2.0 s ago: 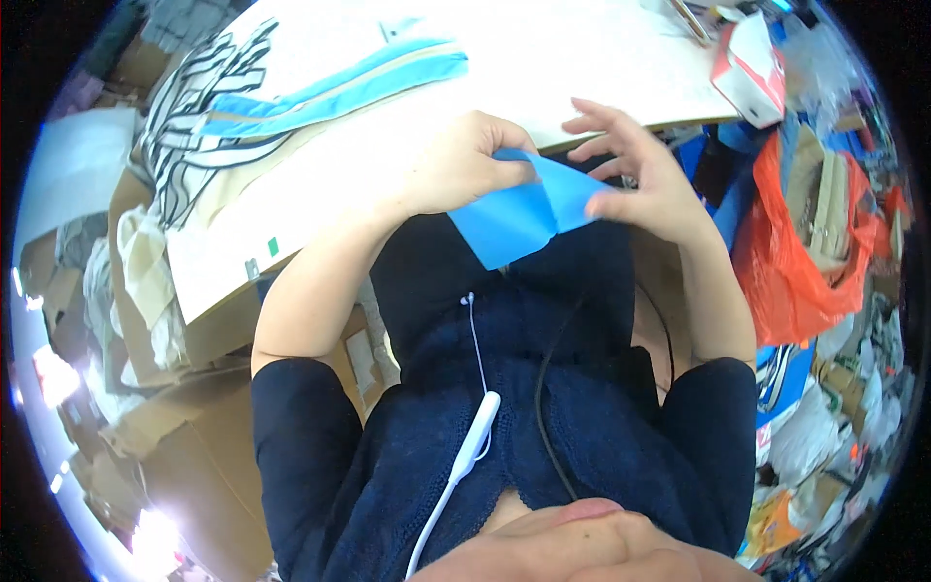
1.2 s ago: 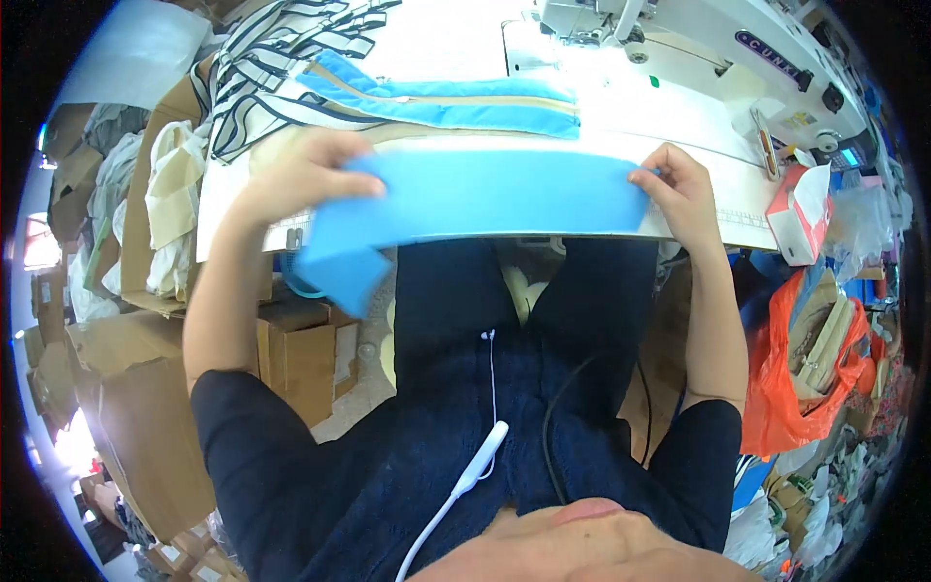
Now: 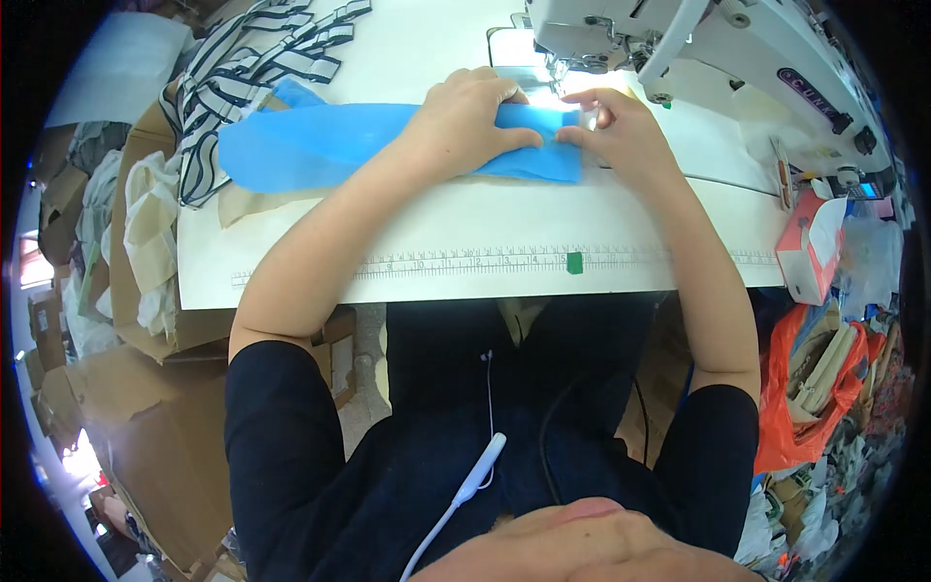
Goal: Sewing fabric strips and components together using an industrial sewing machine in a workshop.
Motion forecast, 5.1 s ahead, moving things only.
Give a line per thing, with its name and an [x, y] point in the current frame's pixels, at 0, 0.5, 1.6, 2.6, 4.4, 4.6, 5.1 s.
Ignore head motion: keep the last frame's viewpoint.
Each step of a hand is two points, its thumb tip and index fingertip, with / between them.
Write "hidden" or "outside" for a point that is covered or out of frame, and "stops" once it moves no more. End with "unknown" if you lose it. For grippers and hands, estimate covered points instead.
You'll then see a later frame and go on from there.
plain blue fabric strip: [371, 138] [371, 137] [357, 138] [395, 175] [418, 167] stops
blue and beige zipper panel: [295, 95] [296, 95] [305, 98] [312, 100] stops
beige fabric strip: [256, 205] [256, 205] [252, 201] [233, 215] hidden [232, 218] [235, 220]
left hand: [533, 141]/[511, 105] [527, 138]/[517, 102] [521, 156]/[500, 125] [516, 164]/[503, 121] [534, 151]/[511, 118] [527, 150]/[508, 118] [528, 148]/[499, 127]
right hand: [553, 138]/[568, 105] [555, 137]/[574, 126] [553, 141]/[562, 108] [542, 152]/[548, 96] [588, 192]/[582, 177] [593, 190]/[585, 177] [594, 186]/[575, 171]

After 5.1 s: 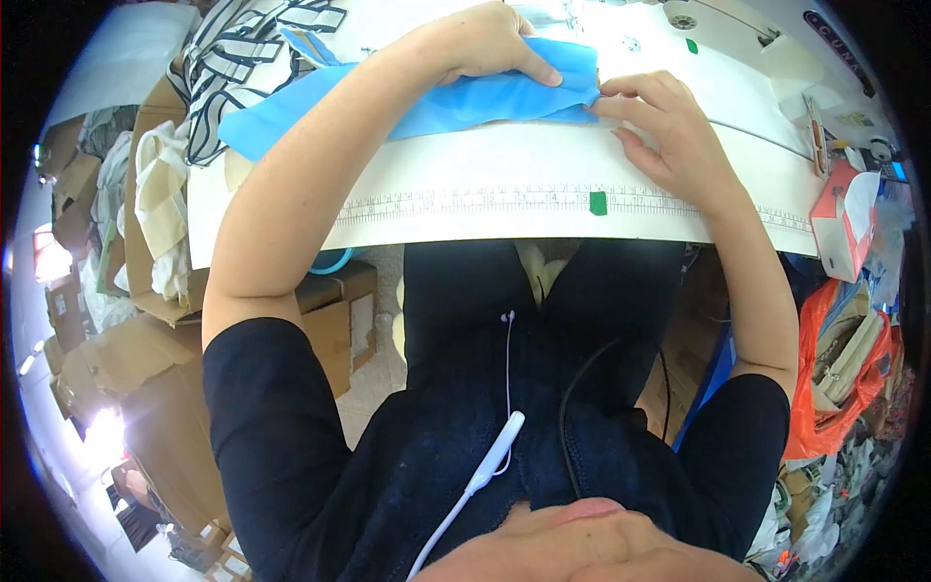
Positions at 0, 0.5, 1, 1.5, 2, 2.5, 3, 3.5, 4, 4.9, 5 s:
plain blue fabric strip: [429, 111] [431, 108] [429, 111] [385, 89] [384, 89] [378, 91] [383, 95] [382, 90] stops
left hand: [547, 86]/[516, 67] [546, 82]/[516, 63] [553, 88]/[530, 44] [555, 105]/[566, 89] [554, 107]/[567, 93] [554, 121]/[566, 96] [554, 131]/[563, 102] [550, 126]/[571, 83] [552, 115]/[563, 79] [532, 121]/[565, 82] [530, 119]/[560, 86]
right hand: [620, 128]/[599, 110] [627, 128]/[602, 115] [629, 132]/[598, 115] [625, 130]/[597, 115] [640, 121]/[595, 97] [640, 123]/[595, 106] [634, 138]/[591, 117] [630, 138]/[593, 121] [633, 137]/[590, 116] [641, 130]/[593, 102] [642, 130]/[593, 100]

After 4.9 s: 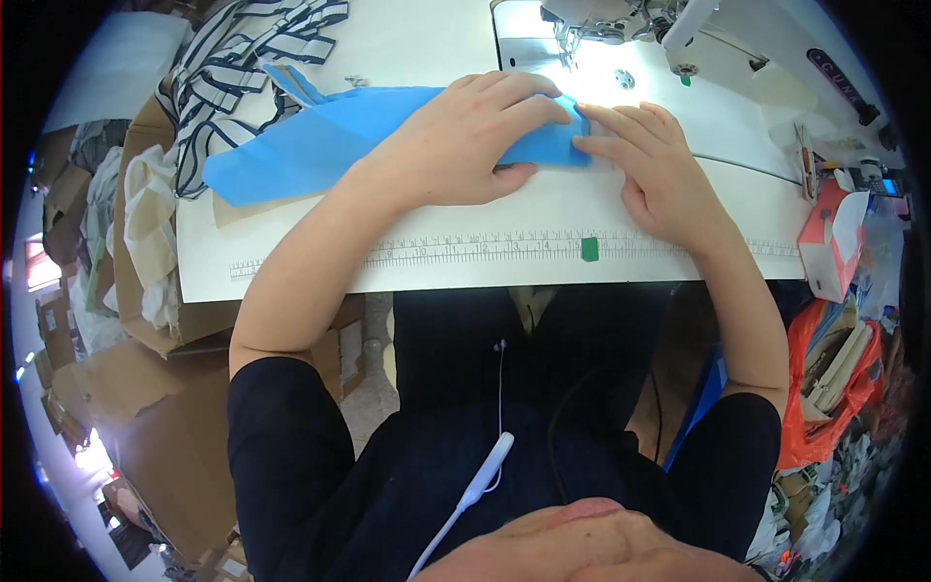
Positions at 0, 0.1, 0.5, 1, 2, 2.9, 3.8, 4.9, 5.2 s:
plain blue fabric strip: [367, 125] [367, 126] [371, 125] [370, 127] [374, 143] [379, 114] [374, 110] [376, 102] [377, 101]
blue and beige zipper panel: [297, 87] [298, 88] [301, 86] [301, 88] [313, 97] [321, 73] stops
left hand: [525, 162]/[558, 123] [522, 160]/[554, 127] [523, 151]/[547, 130] [536, 165]/[549, 132] [543, 163]/[552, 135] [549, 114]/[554, 93] [552, 108]/[553, 89] stops

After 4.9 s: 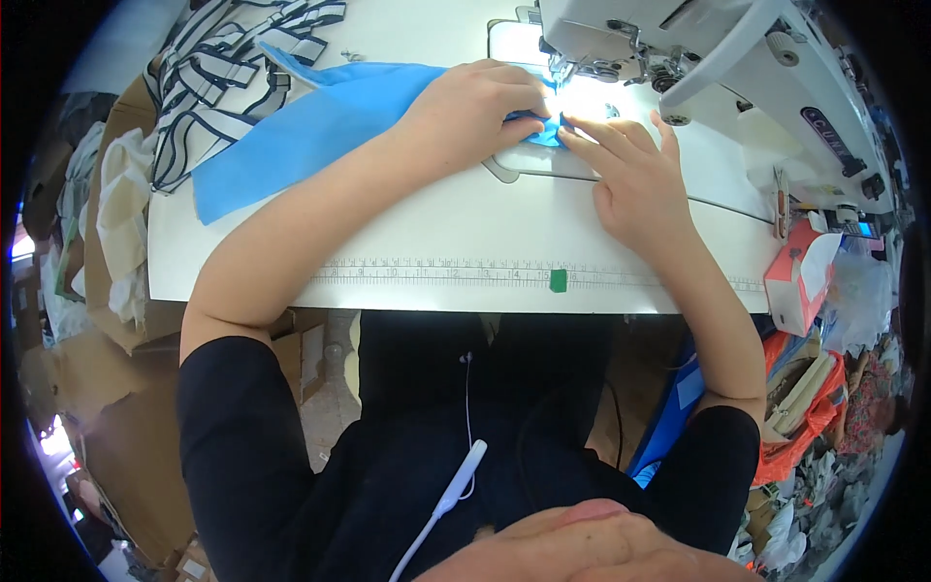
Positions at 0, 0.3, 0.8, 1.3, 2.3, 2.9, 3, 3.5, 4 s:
plain blue fabric strip: [364, 112] [365, 111] [367, 105] [372, 98] [341, 89] [340, 111] [340, 136] [291, 170] [456, 192]
blue and beige zipper panel: [311, 76] [313, 76] [312, 72] [315, 71] hidden [285, 78] [289, 99] [315, 115] [346, 210]
left hand: [534, 125]/[536, 113] [537, 127]/[539, 113] [535, 121]/[538, 103] [532, 111]/[537, 94] [534, 82]/[529, 64] [505, 108]/[503, 76] [506, 145]/[509, 105] [448, 195]/[457, 123] [528, 101]/[485, 54]
right hand: [604, 172]/[570, 137] [608, 170]/[573, 135] [606, 165]/[572, 128] [609, 161]/[572, 124] [616, 136]/[584, 108] [607, 135]/[597, 112] [592, 142]/[592, 113] [529, 168]/[555, 138] unknown

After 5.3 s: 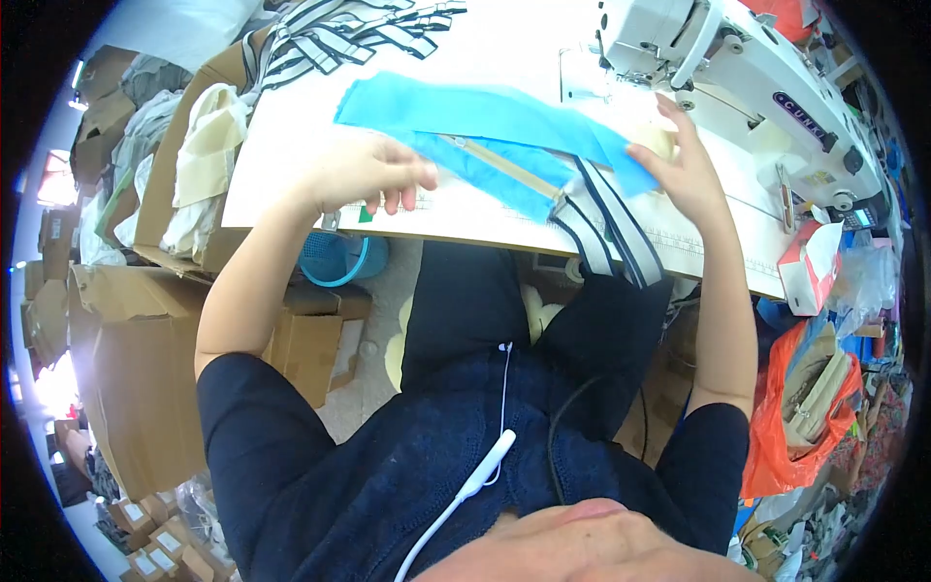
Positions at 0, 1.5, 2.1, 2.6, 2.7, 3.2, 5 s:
plain blue fabric strip: [495, 116] [323, 101] [323, 101] [323, 101] [323, 101] [306, 106] [320, 106]
blue and beige zipper panel: [492, 164] [481, 174] [408, 73] [365, 60] [341, 63] [415, 76] [419, 113]
beige fabric strip: [652, 138] [612, 125] [612, 125] [612, 125] [612, 125] [505, 133] [557, 116]
navy and white striped strap: [611, 233] [678, 187] [656, 204] [509, 98] [499, 83] [503, 35] [503, 35]
left hand: [438, 165]/[434, 180] [487, 171]/[521, 113] [377, 16]/outside [317, 8]/outside [307, 14]/outside outside [496, 100]/[505, 100]
right hand: [631, 149]/[652, 100] [675, 204]/[687, 173] [684, 261]/[691, 187] outside outside [584, 197]/[590, 168] [638, 153]/[638, 147]

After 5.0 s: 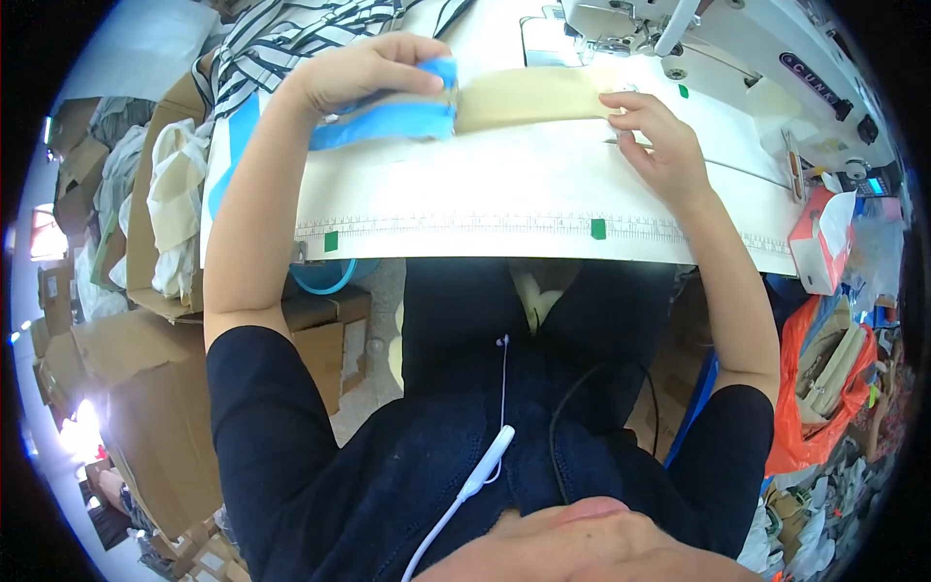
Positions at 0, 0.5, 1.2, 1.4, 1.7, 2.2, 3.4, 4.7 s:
plain blue fabric strip: [233, 153] [233, 153] [233, 153] [233, 153] [233, 153] [233, 153] [233, 153] [264, 164]
blue and beige zipper panel: [371, 119] [370, 128] [379, 127] [380, 124] [377, 112] [371, 119] [334, 119] [480, 108]
beige fabric strip: [524, 96] [516, 115] [524, 116] [523, 117] [522, 106] [518, 104] [488, 107] [467, 131]
left hand: [447, 93]/[460, 89] [442, 93]/[446, 85] [444, 92]/[446, 75] [445, 92]/[449, 76] [444, 81]/[450, 60] [443, 83]/[450, 62] [387, 92]/[390, 84] [552, 113]/[548, 90]
right hand: [621, 127]/[620, 122] [617, 142]/[601, 134] [628, 145]/[605, 134] [623, 149]/[601, 135] [609, 152]/[595, 132] [593, 166]/[585, 131] [586, 176]/[578, 141] [593, 173]/[587, 142]

